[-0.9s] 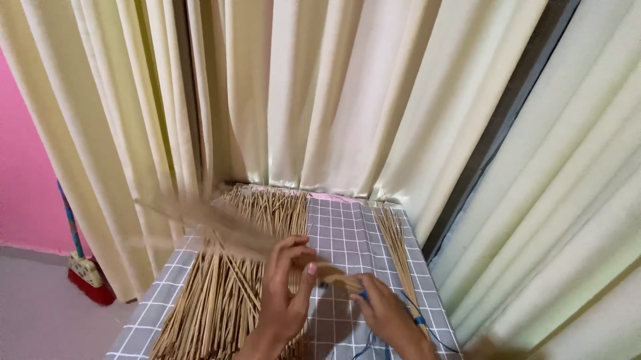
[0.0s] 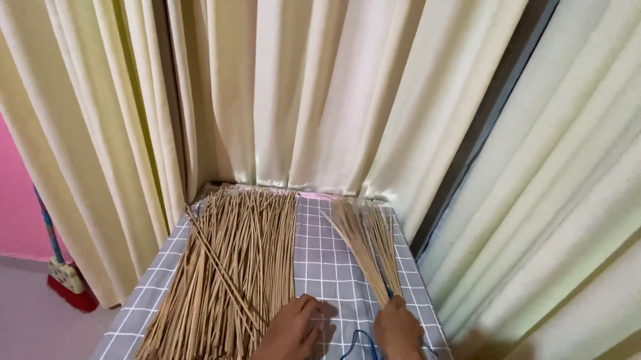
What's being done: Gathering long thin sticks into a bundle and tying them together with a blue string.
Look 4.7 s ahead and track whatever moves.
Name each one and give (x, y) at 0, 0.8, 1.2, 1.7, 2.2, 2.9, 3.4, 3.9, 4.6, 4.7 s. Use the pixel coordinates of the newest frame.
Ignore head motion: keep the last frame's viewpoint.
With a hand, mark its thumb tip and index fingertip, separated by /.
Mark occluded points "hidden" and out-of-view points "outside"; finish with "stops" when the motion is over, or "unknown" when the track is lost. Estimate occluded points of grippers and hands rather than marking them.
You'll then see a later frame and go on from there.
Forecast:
stick bundle tied with blue string: (369, 265) (376, 266) (384, 264) (383, 272) (381, 268) stops
small bunch of thin sticks: hidden hidden hidden hidden hidden hidden hidden (295, 274) (279, 260) (279, 259)
left hand: (320, 329)/(322, 307) (320, 335)/(324, 310) (313, 339)/(318, 316) (316, 341)/(322, 318) (309, 332)/(313, 309) (262, 294)/(273, 274) (275, 300)/(279, 276) (277, 291)/(284, 283) (280, 296)/(282, 288) (279, 298)/(282, 287)
right hand: (383, 311)/(398, 305) (384, 304)/(400, 304) (391, 303)/(408, 294) (413, 289)/(418, 281) (387, 304)/(403, 305) (287, 308)/(299, 310) (288, 307)/(299, 306) (302, 297)/(300, 296) (289, 305)/(300, 306) (290, 302)/(299, 305)

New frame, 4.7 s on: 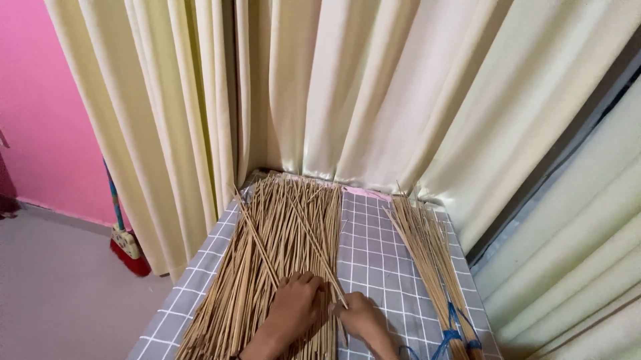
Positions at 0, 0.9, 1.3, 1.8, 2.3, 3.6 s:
small bunch of thin sticks: (320, 257) (373, 256) (369, 230) (391, 206) (398, 213) (345, 262)
left hand: (318, 298)/(322, 287) (313, 314)/(328, 282) (338, 288)/(344, 272) (389, 253)/(392, 267) (367, 246)/(361, 229) (340, 293)/(342, 303)
right hand: (330, 304)/(338, 308) (364, 288)/(358, 280) (361, 286)/(357, 291) (359, 281)/(350, 287) (381, 276)/(366, 289) (344, 292)/(340, 295)

